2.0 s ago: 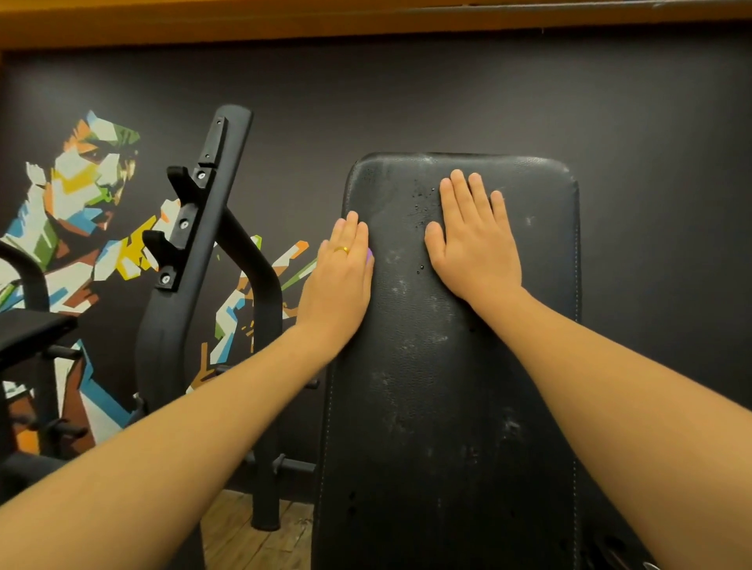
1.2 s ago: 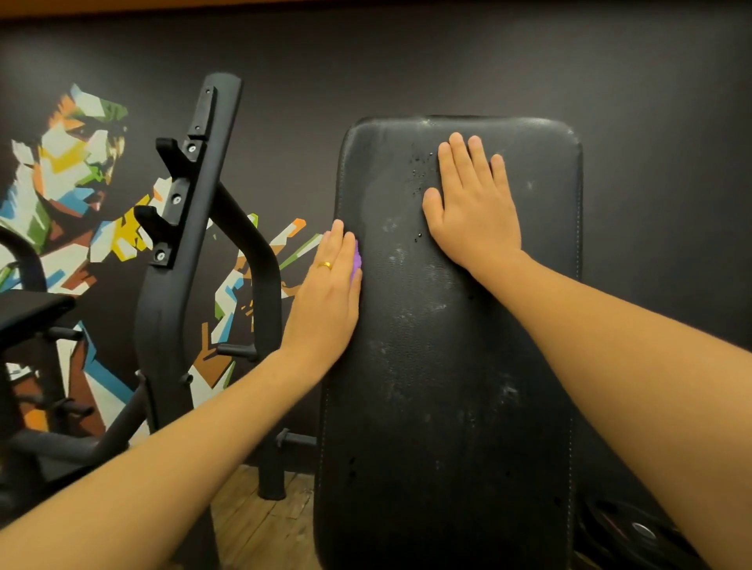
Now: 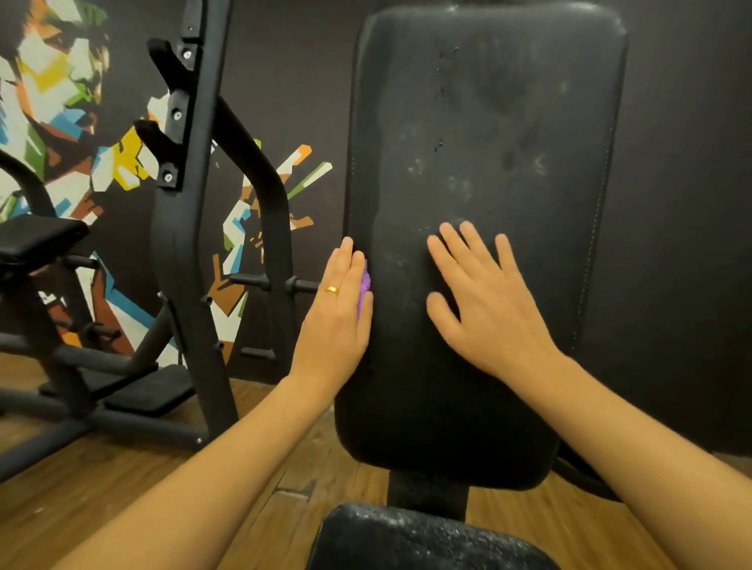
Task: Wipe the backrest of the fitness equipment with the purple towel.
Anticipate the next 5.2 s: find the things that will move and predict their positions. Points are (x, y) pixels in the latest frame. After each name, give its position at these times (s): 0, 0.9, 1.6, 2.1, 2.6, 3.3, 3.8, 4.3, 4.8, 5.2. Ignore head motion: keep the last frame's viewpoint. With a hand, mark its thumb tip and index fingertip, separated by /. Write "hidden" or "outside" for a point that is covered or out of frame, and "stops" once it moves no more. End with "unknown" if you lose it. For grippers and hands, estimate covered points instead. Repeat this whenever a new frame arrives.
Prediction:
purple towel: (364, 286) (361, 382) (365, 443) hidden hidden (517, 475) (544, 481) (425, 417) (377, 390) (370, 325)
left hand: (365, 295)/(356, 250) (357, 395)/(352, 351) (355, 448)/(366, 405) (366, 435)/(398, 405) (418, 443)/(447, 408) (491, 456)/(528, 425) (529, 475)/(556, 437) (388, 435)/(412, 383) (382, 402)/(369, 357) (370, 332)/(357, 289)
right hand: (435, 291)/(439, 234) (443, 294)/(446, 241) (443, 294)/(447, 242) (445, 294)/(448, 242) (446, 294)/(447, 240) (526, 263)/(538, 209) (526, 265)/(538, 209) (526, 263)/(538, 207) (526, 265)/(540, 210) (512, 268)/(540, 213)

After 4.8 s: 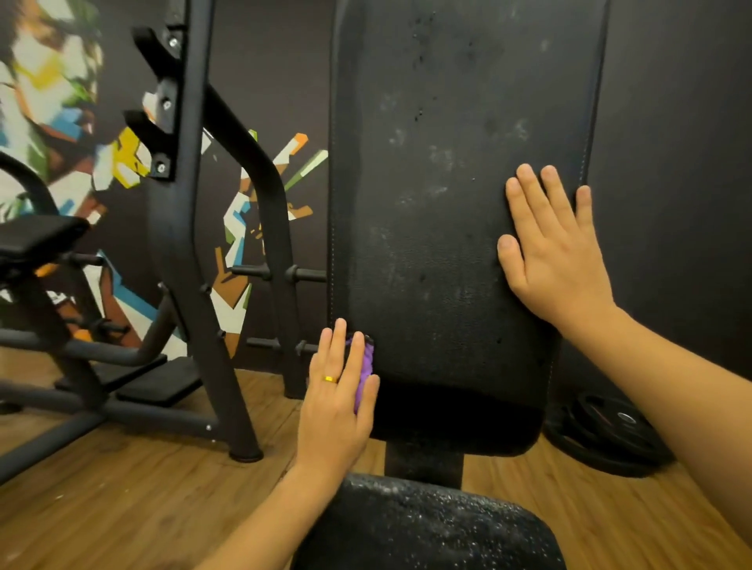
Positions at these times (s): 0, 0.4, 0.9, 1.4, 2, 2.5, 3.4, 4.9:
purple towel: (365, 363) (356, 299) (352, 244) (358, 129) (364, 65) outside outside outside
left hand: (370, 374)/(357, 331) (356, 306)/(342, 264) (352, 260)/(337, 214) (353, 138)/(342, 94) (362, 63)/(352, 21) outside outside outside
right hand: (509, 233)/(521, 177) (494, 237)/(521, 180) (497, 239)/(523, 181) (496, 239)/(522, 182) (494, 242)/(519, 186) stops

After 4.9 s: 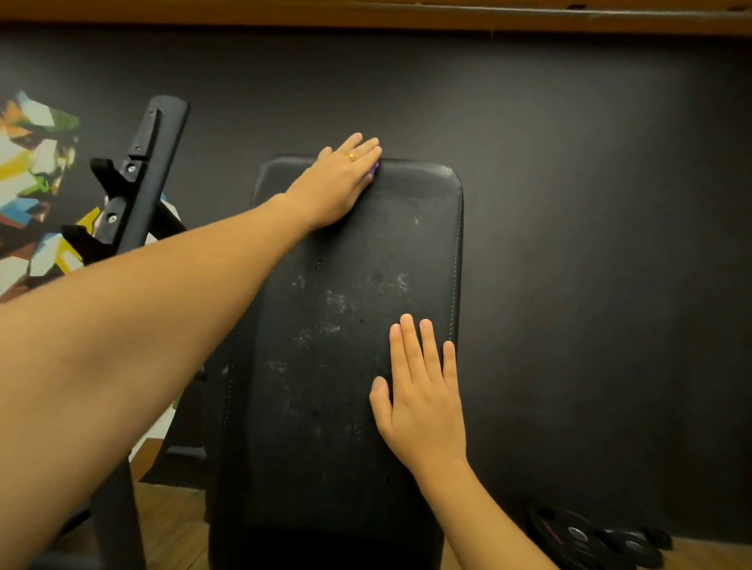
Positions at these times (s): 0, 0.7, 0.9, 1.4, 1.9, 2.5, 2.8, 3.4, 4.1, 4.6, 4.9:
purple towel: (374, 169) (395, 217) (386, 226) (388, 200) (431, 176) (436, 223) (437, 196) (435, 220) (428, 285) (428, 301) (430, 279)
left hand: (374, 174)/(379, 150) (381, 224)/(384, 188) (362, 228)/(377, 188) (297, 240)/(293, 202) stops
right hand: (382, 377)/(402, 327) (422, 250)/(428, 211) (399, 235)/(390, 203) (357, 225)/(377, 196) (436, 181)/(434, 174) (427, 234)/(434, 208) (433, 207)/(436, 191) (431, 240)/(439, 212) (424, 293)/(436, 260) (424, 319)/(436, 285) (428, 298)/(438, 268)

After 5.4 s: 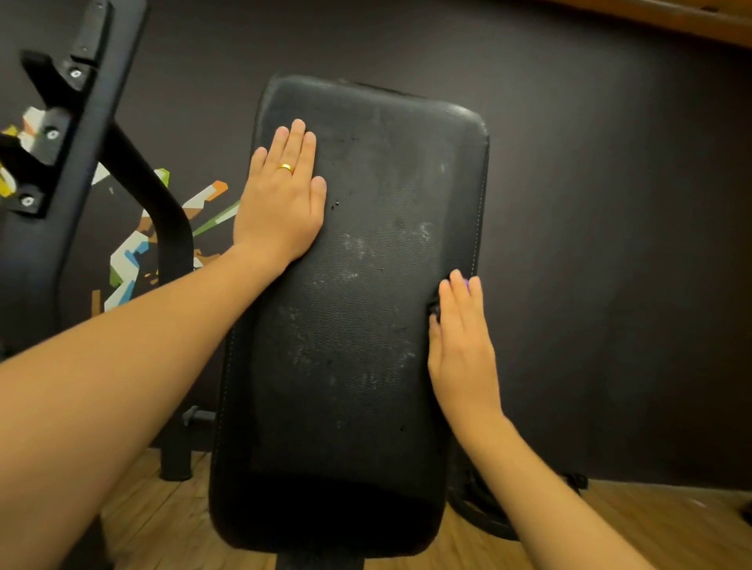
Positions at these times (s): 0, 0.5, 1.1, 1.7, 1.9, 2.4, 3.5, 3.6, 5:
purple towel: (458, 293) (453, 325) (442, 388) (440, 448) (444, 467) (461, 279) (448, 150) (455, 162) (446, 254)
left hand: (315, 176)/(303, 132) (316, 176)/(306, 133) (315, 175)/(304, 132) (309, 232)/(294, 182) (302, 308)/(293, 258) stops
right hand: (438, 318)/(452, 282) (430, 353)/(445, 313) (417, 424)/(429, 375) (413, 500)/(429, 443) (409, 508)/(431, 455) (434, 302)/(450, 264) (445, 163)/(452, 136) (443, 180)/(454, 147) (430, 286)/(435, 253)

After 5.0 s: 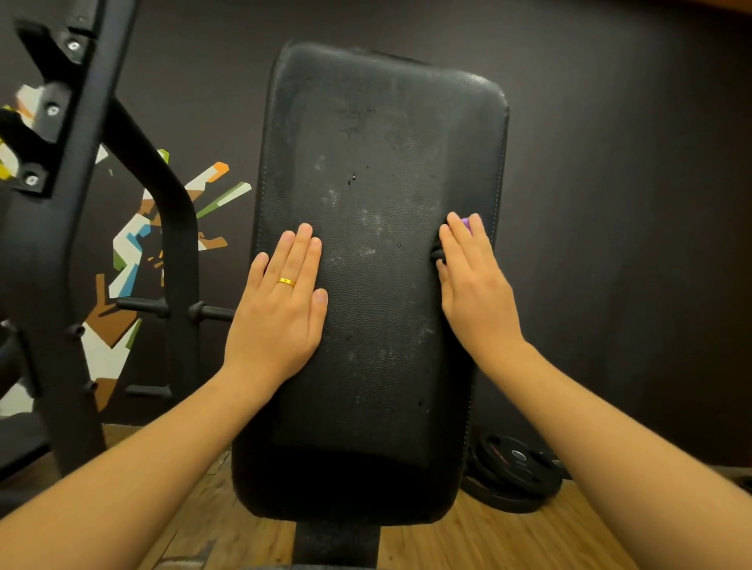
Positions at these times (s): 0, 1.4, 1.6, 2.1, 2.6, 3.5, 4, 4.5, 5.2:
purple towel: (463, 229) (452, 293) (446, 364) (441, 393) (448, 380) (355, 443) (399, 429) (441, 416) (425, 374)
right hand: (447, 262)/(452, 229) (434, 317)/(449, 282) (427, 395)/(436, 357) (424, 423)/(432, 385) (420, 410)/(438, 373) (373, 479)/(337, 452) (249, 487)/(225, 453) (433, 460)/(427, 416) (424, 397)/(434, 353)

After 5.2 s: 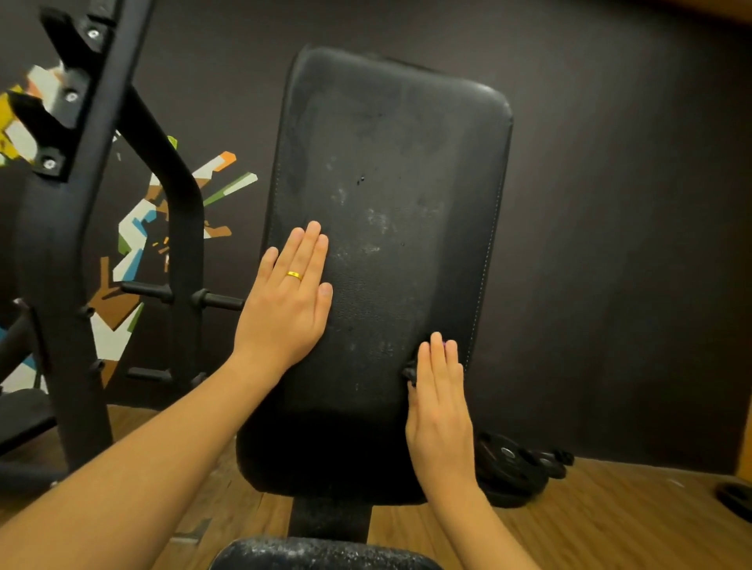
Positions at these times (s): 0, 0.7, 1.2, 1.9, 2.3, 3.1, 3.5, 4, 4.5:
purple towel: (421, 367) (440, 252) (452, 219) (469, 109) (449, 241) (412, 398) (401, 404) (361, 401) (348, 391)
right hand: (418, 388)/(430, 347) (434, 274)/(452, 241) (444, 238)/(463, 207) (465, 122)/(479, 103) (439, 260)/(451, 228) (381, 423)/(409, 388) (365, 439)/(395, 396) (346, 452)/(352, 397) (350, 438)/(336, 394)

